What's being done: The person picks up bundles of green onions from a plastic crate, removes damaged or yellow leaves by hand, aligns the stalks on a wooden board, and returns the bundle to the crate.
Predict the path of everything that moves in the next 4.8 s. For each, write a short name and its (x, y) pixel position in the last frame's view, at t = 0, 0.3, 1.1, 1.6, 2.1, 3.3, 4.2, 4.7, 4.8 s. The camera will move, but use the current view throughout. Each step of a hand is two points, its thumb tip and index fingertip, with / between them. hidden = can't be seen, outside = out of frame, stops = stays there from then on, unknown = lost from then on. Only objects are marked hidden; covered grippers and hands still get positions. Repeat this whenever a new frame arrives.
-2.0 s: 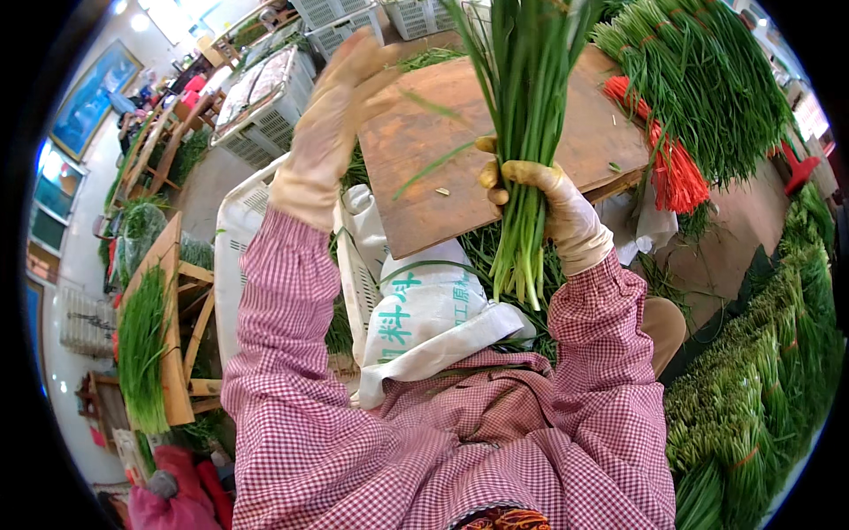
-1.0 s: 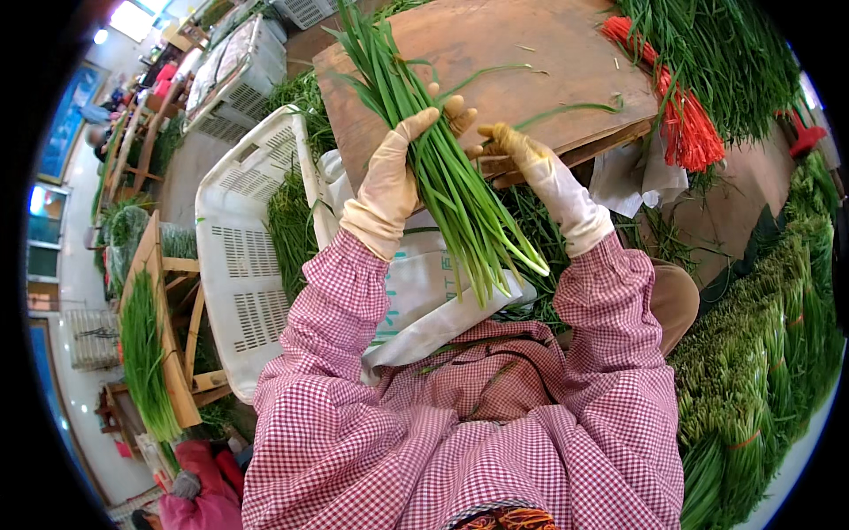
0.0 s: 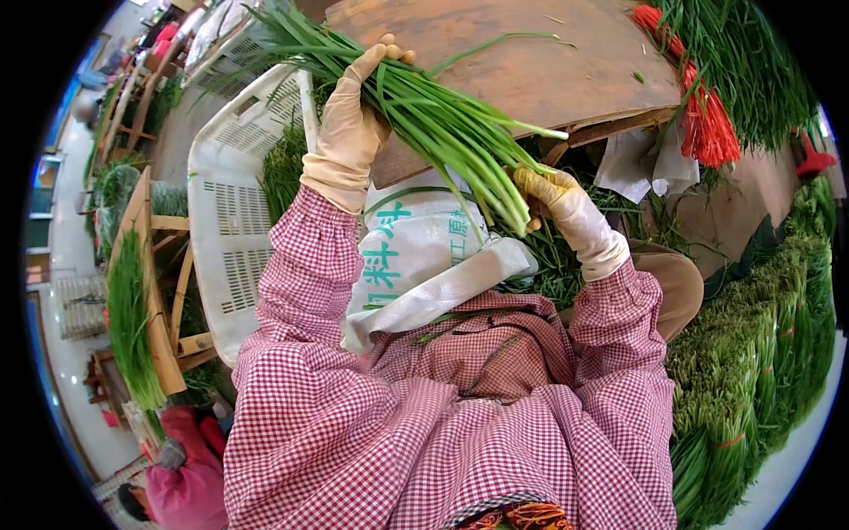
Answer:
small bunch of green onions: (418, 113) (403, 115) (388, 118) (393, 120) (364, 123) (338, 120) (342, 124) (306, 142) (300, 149)
single green onion stalk: hidden hidden hidden hidden hidden hidden (526, 157) (655, 107) (679, 109)
left hand: (378, 54)/(386, 46) (354, 56)/(369, 51) (336, 60)/(349, 47) (344, 53)/(360, 41) (304, 67)/(318, 55) (276, 64)/(290, 54) (283, 74)/(295, 66) (240, 102)/(252, 83) (236, 107)/(246, 89)
right hand: (519, 177)/(500, 187) (523, 175)/(513, 198) (552, 156)/(540, 181) (504, 162)/(501, 139) (544, 221)/(548, 215) (598, 241)/(596, 237) (606, 152)/(584, 150) (706, 174)/(693, 162) (724, 170)/(710, 159)

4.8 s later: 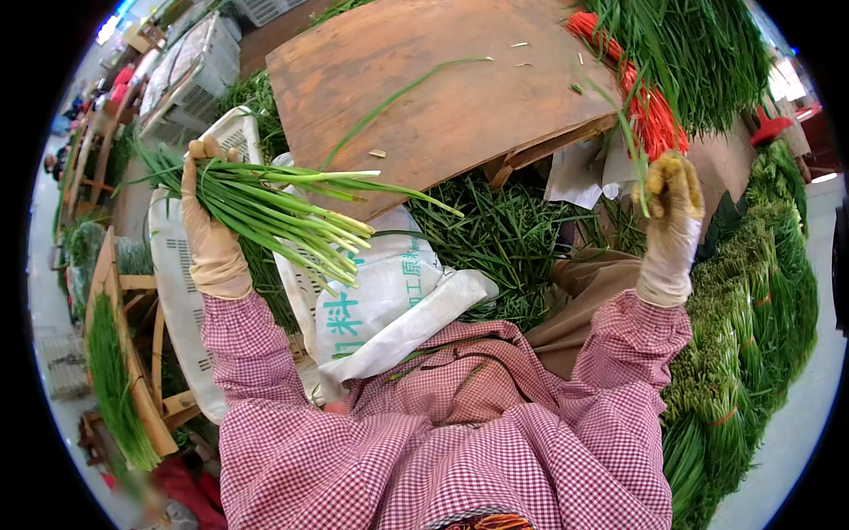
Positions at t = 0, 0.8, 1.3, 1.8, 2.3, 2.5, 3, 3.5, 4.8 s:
small bunch of green onions: (252, 205) (210, 231) (219, 208) (202, 265) (200, 250) (224, 163) (262, 156) (274, 152) (322, 123)
single green onion stalk: (621, 119) hidden hidden hidden hidden (588, 29) (522, 57) stops
long loose green leaf: (391, 99) (391, 99) (391, 99) (391, 99) (431, 278) hidden hidden hidden hidden
left hand: (188, 168)/(196, 149) (145, 201)/(149, 165) (157, 188)/(143, 154) (157, 254)/(158, 238) (148, 227)/(141, 207) (140, 161)/(147, 150) (198, 114)/(203, 97) (229, 100)/(237, 86) (300, 65)/(315, 51)
right hand: (672, 174)/(656, 165) (406, 239)/(397, 221) (442, 203)/(431, 190) (577, 76)/(578, 70) (567, 226)/(545, 214) (667, 105)/(659, 78) (403, 147)/(396, 113) (444, 173)/(442, 186) (406, 135)/(408, 109)

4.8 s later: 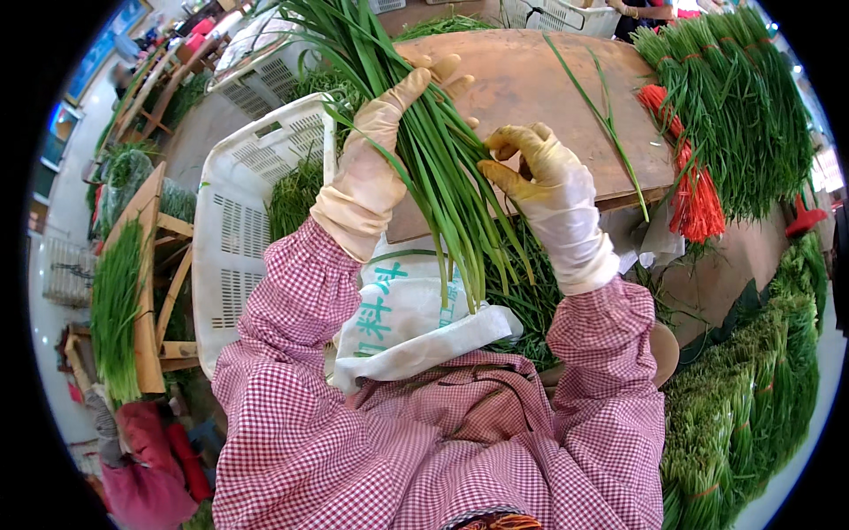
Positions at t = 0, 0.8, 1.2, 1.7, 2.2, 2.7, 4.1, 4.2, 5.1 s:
small bunch of green onions: (424, 132) (426, 138) (429, 149) (364, 121) (397, 107) (389, 128) (296, 116) (300, 118) (305, 119)
left hand: (420, 75)/(433, 66) (430, 94)/(440, 85) (425, 101)/(435, 91) (318, 69)/(323, 55) (391, 71)/(390, 43) (342, 83)/(346, 68) (238, 82)/(246, 66) stops
right hand: (495, 165)/(501, 142) (495, 144)/(494, 147) (589, 115)/(560, 120) (591, 272)/(588, 261) (506, 172)/(497, 170) (708, 133)/(688, 131) (713, 244)/(704, 247) (582, 298)/(579, 293) (712, 270)/(697, 268)

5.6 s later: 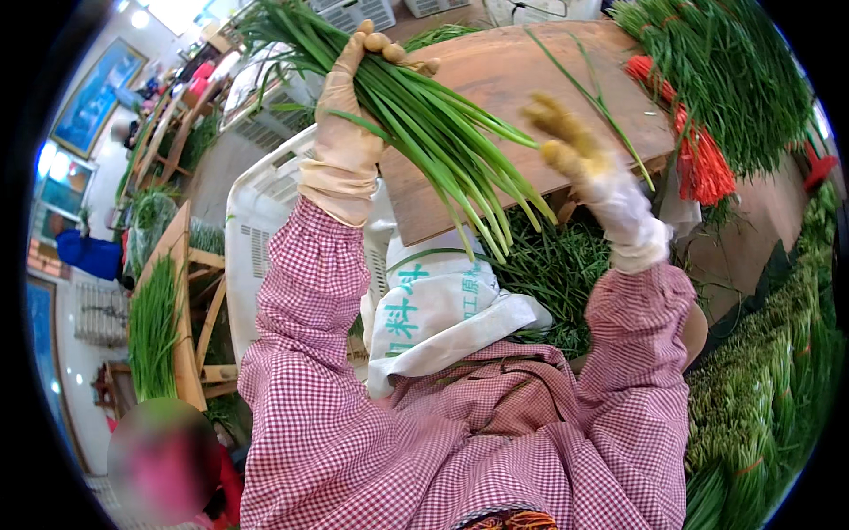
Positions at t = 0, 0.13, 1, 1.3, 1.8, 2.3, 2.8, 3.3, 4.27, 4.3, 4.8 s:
small bunch of green onions: (411, 117) (435, 108) (565, 119) (586, 116) (569, 112) (562, 98) (578, 109) (577, 103) (584, 80) stops
left hand: (354, 37)/(369, 27) (399, 34)/(416, 22) (499, 31)/(498, 33) (577, 77)/(563, 39) (622, 159)/(624, 158) (627, 161)/(627, 156) (570, 108)/(572, 75) (531, 108)/(545, 68) (323, 284)/(311, 279) (324, 281)/(311, 276) (328, 241)/(302, 247)
right hand: (546, 154)/(544, 106) (511, 201)/(491, 168) (620, 178)/(612, 193) (621, 174)/(613, 189) (657, 190)/(640, 198) (612, 178)/(615, 194) (615, 177)/(619, 190) (613, 183)/(619, 193) (474, 176)/(470, 170) (474, 177)/(471, 170) (504, 183)/(507, 180)

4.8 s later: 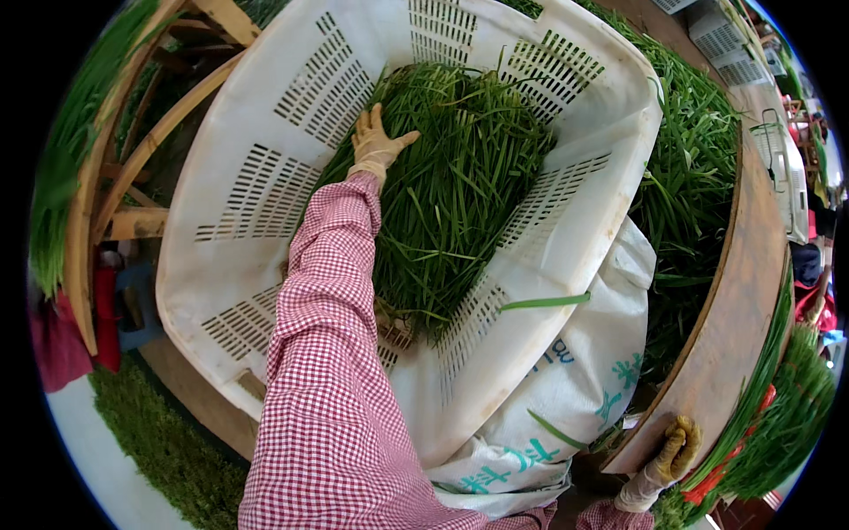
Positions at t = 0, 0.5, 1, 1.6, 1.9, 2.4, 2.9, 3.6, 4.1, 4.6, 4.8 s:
large bundle of green onions: (438, 185) (438, 185) (438, 185) (431, 182) (399, 191) (391, 206) (391, 207) (422, 220) (403, 287) (373, 324) (351, 377)
left hand: (415, 135)/(374, 105) (417, 136)/(374, 124) (435, 152)/(387, 126) (411, 158)/(374, 151) (360, 182)/(361, 173) (362, 188)/(368, 179) (374, 194)/(380, 185) (423, 245)/(395, 215) (425, 298)/(405, 253) (389, 325)/(379, 256) (376, 317)/(345, 236)
right hand: (677, 433)/(678, 424) (679, 434)/(681, 425) (678, 435)/(681, 425) (673, 434)/(680, 419) (679, 423)/(679, 416) (681, 419)/(686, 407) (679, 426)/(690, 412) (541, 143)/(526, 155) (459, 142)/(422, 166) (403, 178)/(401, 210) (393, 180)/(398, 207)

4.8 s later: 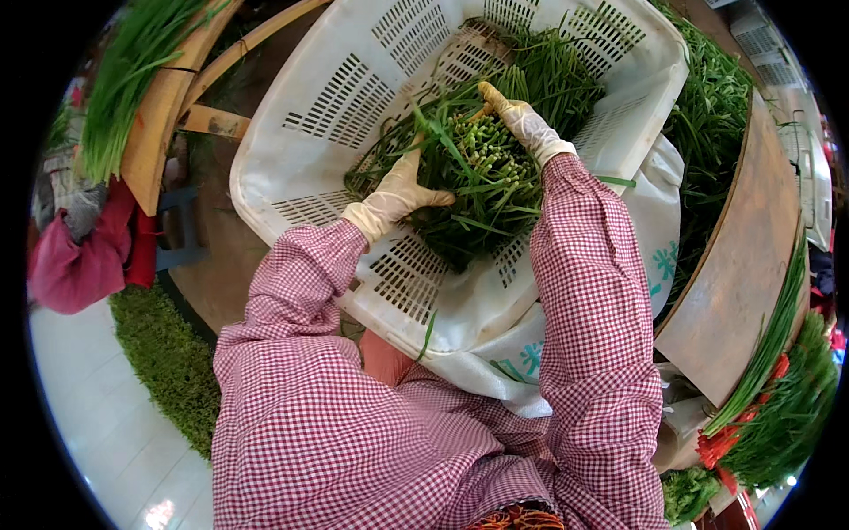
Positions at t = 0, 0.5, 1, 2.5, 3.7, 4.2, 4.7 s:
large bundle of green onions: (478, 172) (489, 165) (468, 152) (788, 228) (757, 255) (763, 257) (733, 234)
left hand: (450, 205)/(428, 136) (510, 248)/(472, 160) (497, 170)/(448, 130) (691, 223)/(677, 153) (705, 285)/(709, 260) (760, 213)/(738, 174) (746, 189)/(716, 132)

